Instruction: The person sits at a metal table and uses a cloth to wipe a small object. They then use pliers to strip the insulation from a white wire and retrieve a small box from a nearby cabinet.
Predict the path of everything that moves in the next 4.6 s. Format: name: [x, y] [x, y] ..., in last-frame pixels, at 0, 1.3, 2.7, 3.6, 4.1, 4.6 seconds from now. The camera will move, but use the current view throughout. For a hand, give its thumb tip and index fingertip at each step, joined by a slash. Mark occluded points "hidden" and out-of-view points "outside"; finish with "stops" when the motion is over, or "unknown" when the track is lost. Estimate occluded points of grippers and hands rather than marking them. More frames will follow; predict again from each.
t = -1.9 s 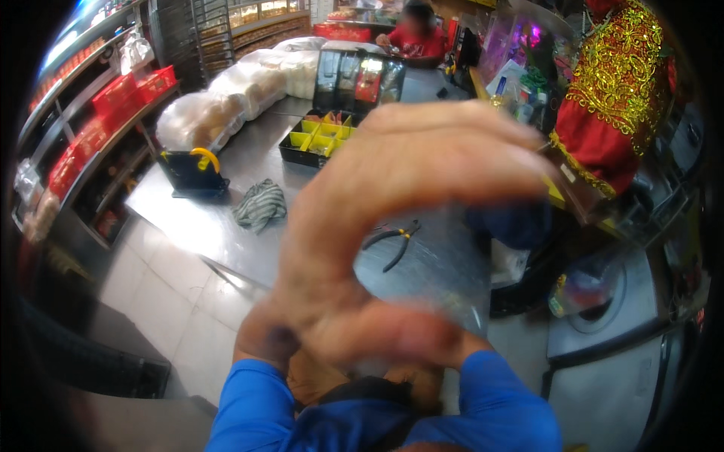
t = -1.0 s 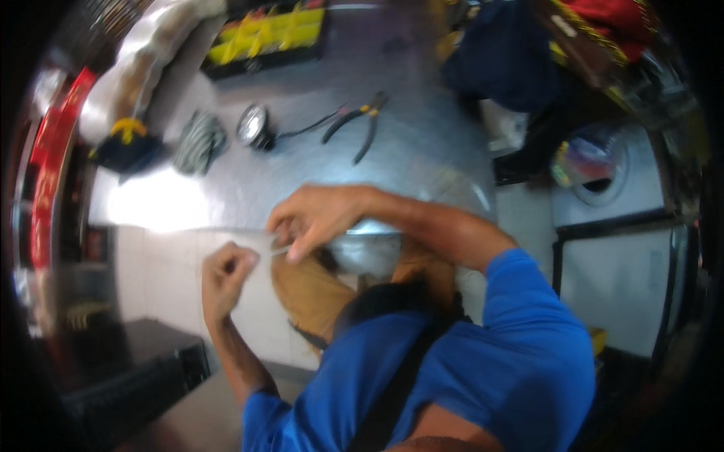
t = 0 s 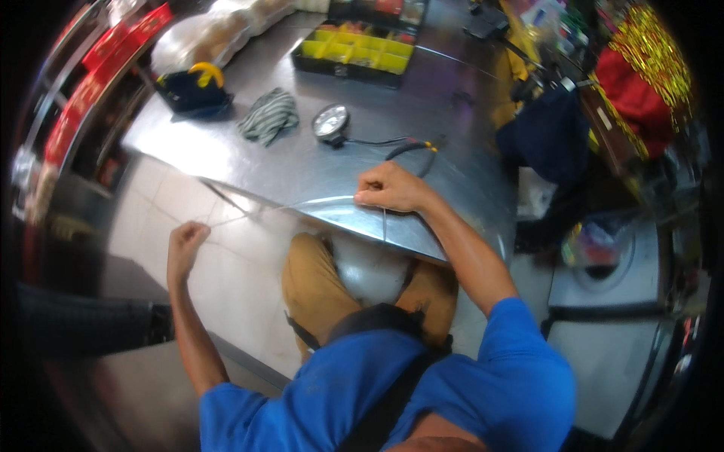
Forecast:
white wire: [317, 201] [340, 202] hidden [391, 123] hidden hidden
black and yellow pliers: [423, 149] [423, 149] [440, 100] [424, 127] stops
left hand: [207, 228]/[207, 235] [306, 161]/[310, 163] [404, 110]/[402, 107] [390, 94]/[387, 88] [397, 99]/[395, 96] [396, 101]/[396, 97]
right hand: [359, 200]/[362, 197] [377, 213]/[378, 201] [455, 116]/[448, 122] [430, 140]/[438, 147] [440, 140]/[444, 147] [439, 140]/[445, 148]

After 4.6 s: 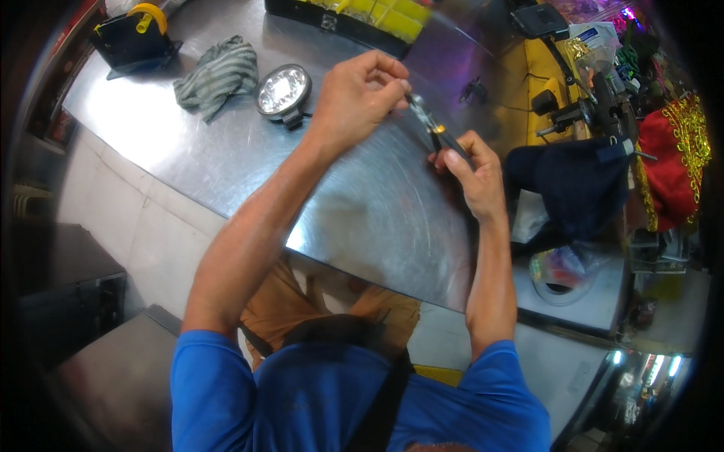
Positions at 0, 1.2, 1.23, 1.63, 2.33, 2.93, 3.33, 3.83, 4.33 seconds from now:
white wire: hidden [302, 117] [302, 117] hidden hidden [377, 125] [373, 98] [399, 111] [401, 106]
black and yellow pliers: [439, 132] [443, 121] [444, 121] [455, 120] [443, 120] [468, 110] [466, 109] [469, 111] [461, 110]
left hand: [402, 82]/[401, 76] [363, 83]/[370, 60] [359, 83]/[366, 59] [375, 76]/[382, 59] [409, 148]/[421, 111] [428, 137]/[432, 138] [423, 104]/[427, 110] [428, 124]/[429, 123] [423, 116]/[423, 118]
right hand: [448, 151]/[450, 158] [448, 135]/[449, 147] [447, 135]/[449, 147] [457, 134]/[458, 143] [417, 146]/[434, 141] [441, 130]/[456, 134] [438, 129]/[453, 132] [440, 128]/[455, 132] [434, 131]/[449, 131]

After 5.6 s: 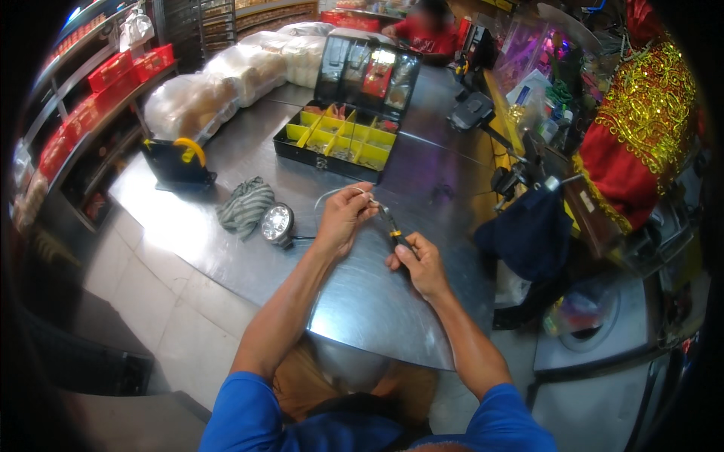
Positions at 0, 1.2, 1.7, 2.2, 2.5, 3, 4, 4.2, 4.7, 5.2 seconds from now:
white wire: [324, 197] [352, 184] [354, 184] [354, 184] [353, 184] [353, 186] [342, 184] [338, 186] stops
left hand: [367, 193]/[371, 186] [372, 197]/[377, 188] [373, 199]/[378, 191] [376, 198]/[379, 190] [375, 198]/[379, 191] [374, 201]/[380, 193] [379, 196]/[383, 191] stops
right hand: [398, 246]/[399, 251] [405, 249]/[408, 253] [406, 249]/[408, 253] [408, 249]/[409, 255] [409, 249]/[409, 255] [407, 250]/[408, 256] [416, 249]/[416, 255] stops

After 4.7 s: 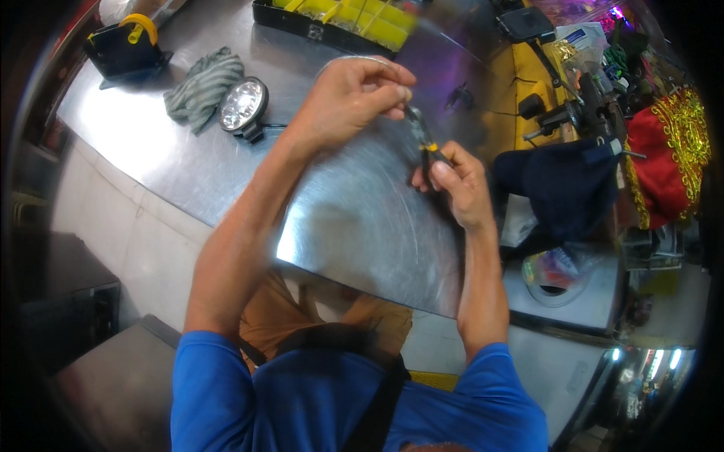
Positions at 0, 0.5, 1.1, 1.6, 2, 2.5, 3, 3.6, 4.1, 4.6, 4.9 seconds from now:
white wire: [339, 58] [338, 57] [342, 61] [339, 60] [333, 63] [359, 98] [367, 116] [354, 137] [353, 203] [354, 199] [359, 195]
left hand: [405, 91]/[406, 82] [401, 88]/[405, 80] [404, 94]/[407, 87] [402, 92]/[406, 86] [399, 83]/[403, 77] [419, 129]/[422, 125] [429, 141]/[432, 140] [430, 158]/[436, 156] [435, 163]/[437, 158] [423, 161]/[420, 158] [417, 149]/[414, 148]
right hand: [438, 163]/[435, 173] [435, 158]/[433, 170] [435, 159]/[431, 171] [433, 158]/[434, 171] [428, 158]/[443, 165] [428, 156]/[434, 142] [441, 156]/[441, 150] [440, 155]/[440, 154] [451, 149]/[452, 150] [442, 152]/[441, 148] [433, 150]/[432, 147]

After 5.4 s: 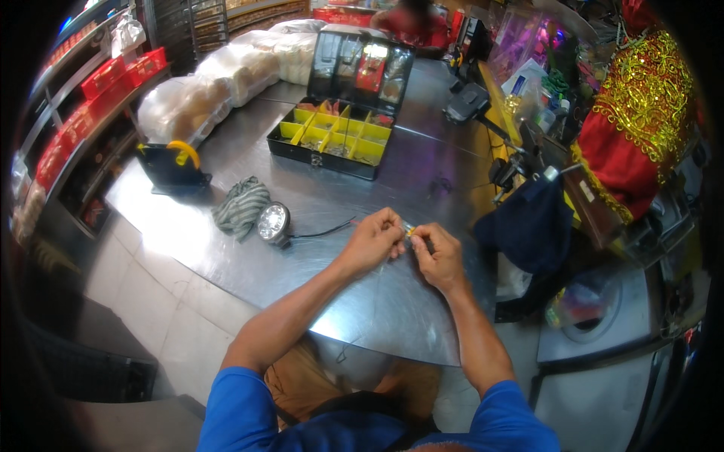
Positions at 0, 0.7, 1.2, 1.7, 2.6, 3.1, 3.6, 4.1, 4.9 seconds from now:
white wire: [381, 273] [383, 272] [375, 272] [375, 273] [368, 280] [359, 270] [359, 273] [366, 268] [369, 264]
left hand: [401, 230]/[401, 230] [409, 235]/[408, 236] [381, 195]/[383, 196] [377, 192]/[379, 193] [383, 199]/[382, 200] [382, 201]/[379, 201] [383, 204]/[381, 205] [385, 204]/[384, 207] [387, 204]/[389, 210]
right hand: [416, 238]/[418, 235] [419, 235]/[421, 232] [417, 241]/[427, 236] [414, 227]/[417, 237] [401, 238]/[416, 245] [403, 239]/[419, 244] [402, 244]/[420, 247] stops

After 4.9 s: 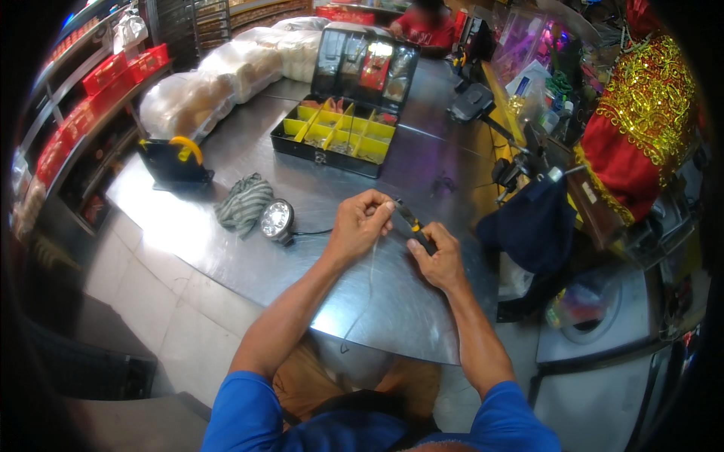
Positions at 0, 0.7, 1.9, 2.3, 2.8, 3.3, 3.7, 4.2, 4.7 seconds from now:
white wire: [372, 262] [374, 260] [401, 252] [381, 263] [382, 258] [378, 267] [371, 269] [368, 277] [365, 276]
left hand: [392, 202]/[393, 209] [391, 202]/[393, 210] [377, 187]/[393, 175] [381, 195]/[380, 183] [376, 188]/[383, 181] [384, 202]/[374, 209] [396, 216]/[378, 217] [400, 216]/[376, 216] [400, 216]/[371, 221]

